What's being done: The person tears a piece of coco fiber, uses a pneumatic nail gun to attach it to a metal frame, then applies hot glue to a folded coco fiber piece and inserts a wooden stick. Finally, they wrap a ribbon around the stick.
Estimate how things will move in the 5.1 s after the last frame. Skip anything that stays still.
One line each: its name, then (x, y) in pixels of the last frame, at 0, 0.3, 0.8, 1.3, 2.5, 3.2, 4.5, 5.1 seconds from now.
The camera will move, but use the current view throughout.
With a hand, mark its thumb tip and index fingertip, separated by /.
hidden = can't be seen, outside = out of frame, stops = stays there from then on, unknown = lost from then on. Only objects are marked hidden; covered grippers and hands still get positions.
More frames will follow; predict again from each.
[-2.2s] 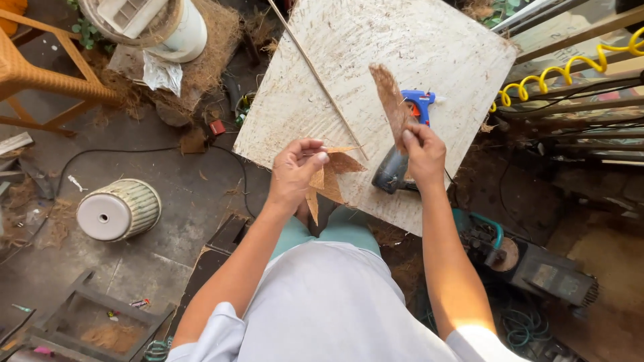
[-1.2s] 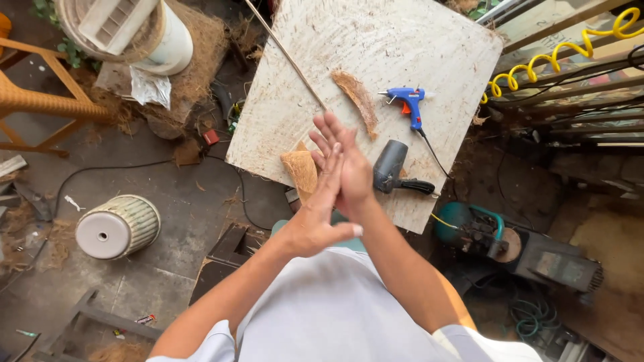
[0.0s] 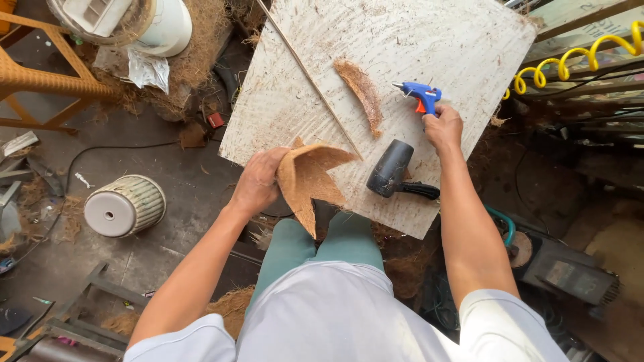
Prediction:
folded coco fiber flower: (307, 179) (273, 183) hidden (269, 283) (249, 201) (264, 208) (263, 206) (262, 203)
blue hot glue gun: (424, 97) (502, 126) (554, 244) (512, 287) (423, 312) (430, 311) (427, 308) (418, 312)
left hand: (275, 178)/(289, 148) (282, 191)/(252, 155) (336, 187)/(309, 132) (345, 203)/(302, 153) (346, 200)/(335, 181) (354, 208)/(340, 182) stops
right hand: (425, 119)/(427, 108) (474, 149)/(484, 136) (521, 251)/(524, 226) (492, 296)/(492, 215) (422, 305)/(456, 268) (426, 302)/(462, 268) (425, 298)/(461, 271) (415, 299)/(457, 264)

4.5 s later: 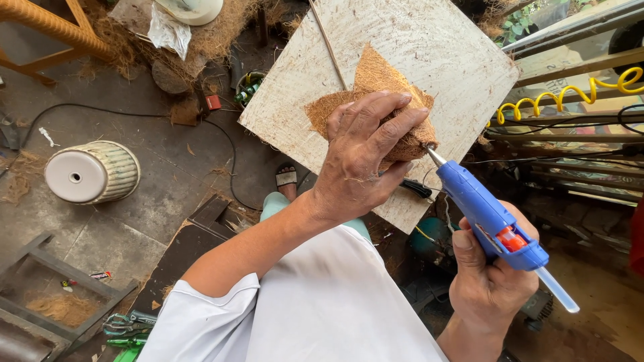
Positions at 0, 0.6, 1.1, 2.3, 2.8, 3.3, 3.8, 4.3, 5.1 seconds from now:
right hand: (461, 232)/(493, 212) (457, 229)/(491, 205) (459, 228)/(493, 201) (457, 228)/(492, 207) (457, 224)/(489, 204) (457, 223)/(491, 203) (455, 224)/(487, 203) stops

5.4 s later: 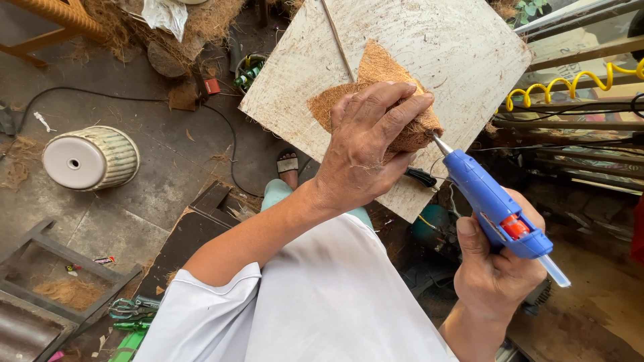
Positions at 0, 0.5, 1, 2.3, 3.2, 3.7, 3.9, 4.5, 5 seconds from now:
right hand: (464, 219)/(500, 194) (466, 220)/(498, 199) (466, 218)/(502, 195) (460, 219)/(490, 197) (461, 219)/(495, 196) (463, 219)/(496, 197) (460, 217)/(494, 195) (463, 217)/(494, 200) (458, 213)/(486, 195)

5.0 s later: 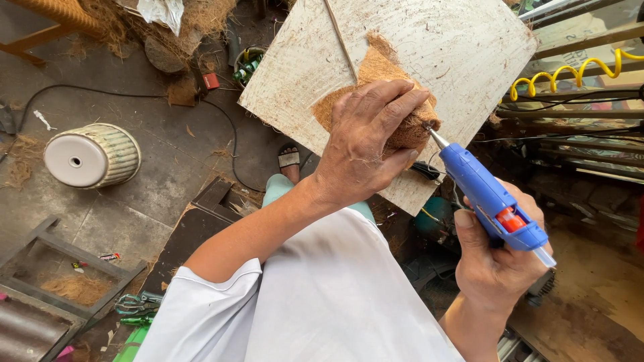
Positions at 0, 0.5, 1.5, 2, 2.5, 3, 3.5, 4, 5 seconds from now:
folded coco fiber flower: (386, 102) (402, 126) (389, 114) (359, 106) (343, 108) (321, 112) (298, 123) (336, 127) (280, 144)
blue hot glue gun: (490, 197) (506, 186) (562, 209) (592, 79) (450, 85) stops
plain wooden stick: (341, 41) (341, 41) (341, 41) (341, 41) (341, 41) (343, 37) (358, 49) (538, 72) outside
left hand: (416, 147)/(423, 95) (409, 148)/(401, 90) (396, 134)/(392, 81) (365, 124)/(349, 75) (352, 132)/(325, 95) (333, 134)/(302, 98) (318, 139)/(284, 98) (349, 143)/(329, 92) (313, 148)/(270, 110)
right hand: (461, 208)/(489, 190) (479, 206)/(512, 179) (532, 216)/(588, 211) (558, 96)/(584, 73) (448, 93)/(462, 90) (357, 116)/(366, 107) (366, 133)/(362, 130) (442, 152)/(440, 126) (383, 131)/(383, 115)

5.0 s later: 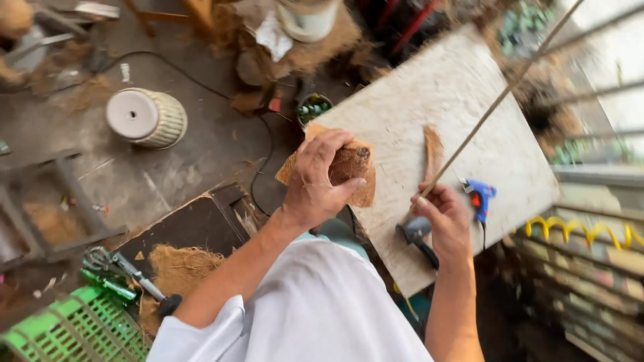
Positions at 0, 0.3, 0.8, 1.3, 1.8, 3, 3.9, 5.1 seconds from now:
folded coco fiber flower: (343, 167) (311, 167) (278, 149) (276, 140) (321, 148) outside outside outside
plain wooden stick: (500, 101) (399, 81) (368, 62) (369, 59) (486, 110) (419, 45) outside outside
left hand: (366, 183)/(351, 138) (327, 177)/(300, 139) (286, 156)/(256, 116) (284, 144)/(256, 102) (336, 160)/(322, 115) outside outside outside
right hand: (419, 199)/(422, 187) (394, 175)/(396, 165) (360, 154)/(362, 142) (355, 151)/(358, 139) (396, 139)/(419, 121) (389, 87)/(387, 86) outside outside

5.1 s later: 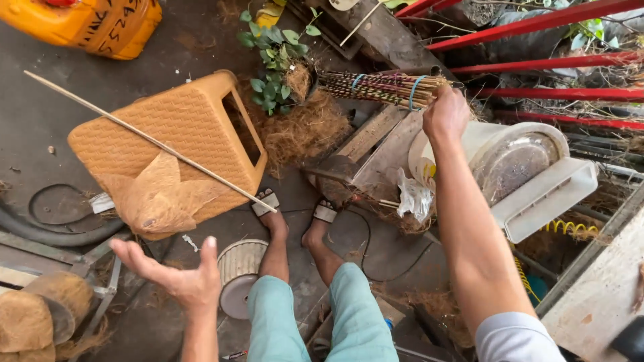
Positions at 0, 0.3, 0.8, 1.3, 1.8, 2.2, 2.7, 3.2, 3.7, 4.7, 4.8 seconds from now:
stick with purple ribbon spiral: hidden hidden (522, 97) (581, 163) (594, 328) (577, 285) outside hidden hidden outside outside
left hand: (208, 241)/(131, 244) (293, 255)/(245, 235) (307, 263)/(275, 240) (487, 295)/(493, 272) outside outside outside outside outside outside outside
right hand: (432, 96)/(435, 95) (437, 85)/(434, 87) (605, 114)/(602, 112) outside outside outside outside unknown

